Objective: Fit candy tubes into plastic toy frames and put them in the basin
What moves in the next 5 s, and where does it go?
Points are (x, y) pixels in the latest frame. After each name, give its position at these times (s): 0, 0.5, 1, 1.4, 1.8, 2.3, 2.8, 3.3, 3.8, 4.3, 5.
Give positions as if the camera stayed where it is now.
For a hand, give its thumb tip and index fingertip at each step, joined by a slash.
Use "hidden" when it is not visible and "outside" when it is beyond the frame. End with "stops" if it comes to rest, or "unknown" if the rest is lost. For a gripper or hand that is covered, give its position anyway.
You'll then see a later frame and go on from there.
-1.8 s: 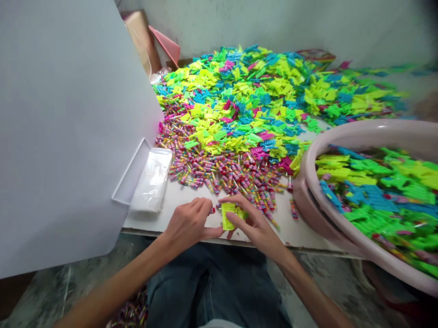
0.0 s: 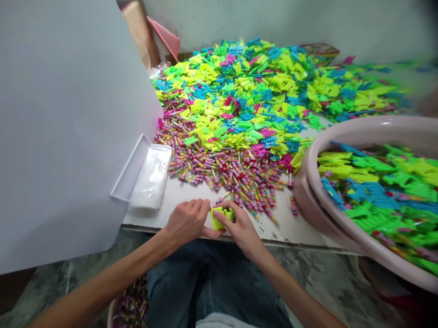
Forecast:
yellow plastic toy frame: (222, 217) (223, 208) (224, 211) (226, 210) (232, 210) (229, 216) (227, 212) (222, 206) (218, 207) (85, 275) hidden
pink candy tube with red cap: hidden hidden hidden hidden (216, 211) (218, 223) (212, 219) hidden hidden hidden hidden
left hand: (225, 229)/(204, 214) (223, 219)/(206, 207) (223, 223)/(210, 215) (226, 222)/(212, 213) (219, 217)/(223, 194) (216, 230)/(218, 225) (212, 225)/(217, 201) (220, 229)/(214, 231) (209, 213)/(204, 201) (85, 277)/(90, 275) (68, 270)/(85, 265)
right hand: (216, 210)/(216, 211) (217, 202)/(216, 202) (217, 204)/(217, 205) (220, 203)/(220, 204) (225, 201)/(225, 202) (222, 204)/(223, 207) (220, 199)/(220, 202) (216, 194)/(219, 198) (214, 206)/(218, 196) (142, 273)/(144, 266) (161, 257)/(163, 253)

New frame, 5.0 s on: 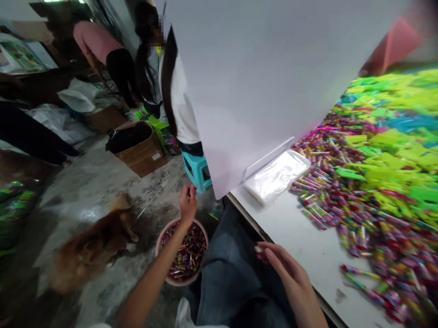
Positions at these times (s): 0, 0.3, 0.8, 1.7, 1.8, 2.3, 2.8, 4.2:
pink candy tube with red cap: hidden (320, 292) (367, 276) (342, 234) (359, 220) outside outside (430, 266)
left hand: (194, 188)/(198, 193) (322, 291)/(326, 287) (368, 278)/(370, 277) (355, 238)/(347, 235) (364, 225)/(356, 223) outside outside (419, 271)/outside
right hand: (266, 249)/(258, 245) (372, 251)/(360, 243) outside outside outside outside outside outside

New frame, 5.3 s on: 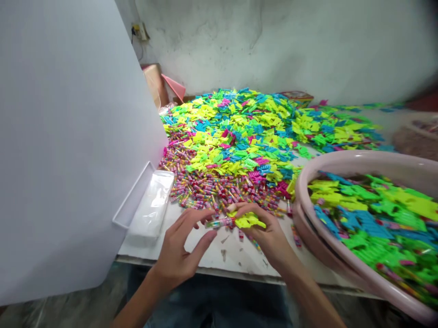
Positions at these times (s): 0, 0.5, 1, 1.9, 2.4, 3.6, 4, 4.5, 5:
yellow plastic toy frame: (248, 220) (249, 224) (234, 220) (230, 223) hidden hidden hidden hidden hidden
yellow plastic toy frame: hidden hidden hidden hidden hidden (244, 165) (217, 206) (220, 226) (220, 230)
pink candy tube with red cap: hidden hidden hidden hidden hidden (177, 209) (181, 203) (199, 213) (200, 217)
left hand: (210, 232)/(215, 214) (222, 238)/(222, 207) (218, 232)/(222, 206) (215, 233)/(223, 210) (197, 213)/(199, 202) (184, 210)/(181, 206) (186, 205)/(184, 204) (199, 215)/(205, 210) (198, 217)/(205, 225)
right hand: (237, 224)/(236, 218) (241, 226)/(240, 221) (247, 209)/(228, 209) (225, 225)/(225, 233) unknown

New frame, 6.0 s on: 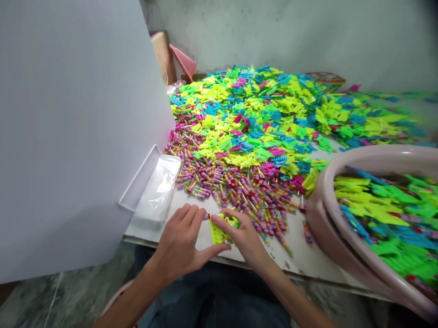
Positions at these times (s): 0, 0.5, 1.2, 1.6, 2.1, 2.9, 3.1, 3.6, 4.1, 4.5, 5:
yellow plastic toy frame: (223, 230) (226, 229) (427, 231) (427, 231) (427, 231) (427, 231) (427, 231) hidden hidden hidden hidden
pink candy tube with red cap: (205, 217) (210, 225) hidden hidden hidden hidden hidden hidden hidden hidden hidden
yellow plastic toy frame: hidden hidden hidden hidden hidden (224, 188) (225, 200) (238, 205) (234, 209) (231, 216) (231, 218)
pink candy tube with red cap: hidden hidden hidden hidden (203, 184) (204, 186) (207, 191) (208, 201) (208, 201) (214, 203) (212, 209)
left hand: (225, 245)/(209, 218) (226, 241)/(215, 223) (207, 185)/(211, 171) (204, 182)/(205, 177) (209, 185)/(209, 182) (207, 186)/(207, 181) (211, 190)/(211, 185) (205, 185)/(212, 197) (210, 190)/(215, 203) (213, 197)/(208, 217) (210, 196)/(211, 221)
right hand: (212, 217)/(217, 225) (219, 216)/(219, 220) (278, 183)/(264, 175) (240, 163)/(240, 156) (240, 160)/(241, 157) (226, 187)/(223, 180) (225, 195)/(222, 193) (241, 192)/(228, 204) (229, 208)/(228, 212) (226, 211)/(224, 216) (225, 212)/(225, 221)

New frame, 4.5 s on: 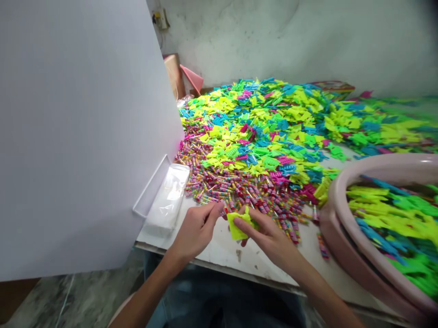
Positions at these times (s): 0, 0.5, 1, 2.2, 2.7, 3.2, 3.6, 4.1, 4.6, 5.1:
yellow plastic toy frame: (240, 225) (240, 227) (238, 230) (234, 233) (233, 235) (265, 216) hidden hidden hidden hidden
pink candy tube with red cap: (222, 211) (221, 217) (220, 220) (219, 221) (221, 231) hidden hidden hidden hidden hidden
yellow plastic toy frame: hidden hidden hidden hidden hidden hidden hidden hidden (262, 168) (246, 197)
pink candy tube with red cap: hidden hidden hidden hidden hidden hidden hidden hidden (205, 191) (221, 192)
left hand: (222, 205)/(217, 225) (219, 204)/(220, 229) (221, 211)/(218, 233) (240, 248)/(219, 227) (237, 249)/(220, 237) (220, 208)/(219, 198) (225, 196)/(225, 194) (221, 194)/(223, 187) (213, 187)/(210, 187) (224, 193)/(226, 190)
right hand: (234, 219)/(233, 225) (234, 220)/(234, 229) (234, 224)/(236, 235) (228, 223)/(226, 227) (227, 225)/(226, 231) (269, 216)/(265, 213) (289, 197)/(274, 189) (253, 170)/(250, 164) (270, 162)/(267, 167) (244, 193)/(241, 192)

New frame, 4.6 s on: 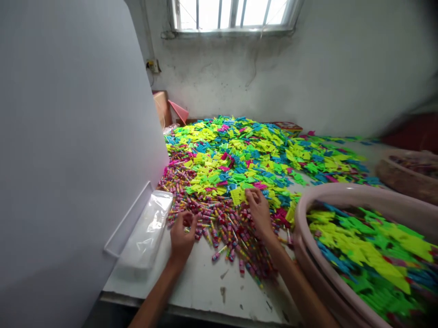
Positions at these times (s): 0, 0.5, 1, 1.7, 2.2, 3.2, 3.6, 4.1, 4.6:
yellow plastic toy frame: (240, 195) (226, 226) (221, 231) (225, 242) (225, 246) (222, 252) (223, 253) (224, 255) (220, 266)
pink candy tube with red cap: (188, 220) (203, 221) (207, 227) (205, 232) (207, 234) (203, 241) (204, 242) (205, 245) (201, 257)
left hand: (196, 216)/(192, 216) (206, 223)/(207, 218) (206, 234)/(207, 226) (205, 236)/(209, 230) (206, 239)/(211, 229) (198, 245)/(206, 235) (200, 245)/(209, 236) (201, 252)/(210, 237) (196, 265)/(207, 251)
right hand: (246, 190)/(243, 194) (224, 222)/(222, 220) (219, 231)/(214, 224) (221, 234)/(218, 236) (221, 238)/(219, 241) (216, 245)/(214, 246) (218, 246)/(215, 245) (219, 248)/(218, 252) (213, 261)/(212, 262)

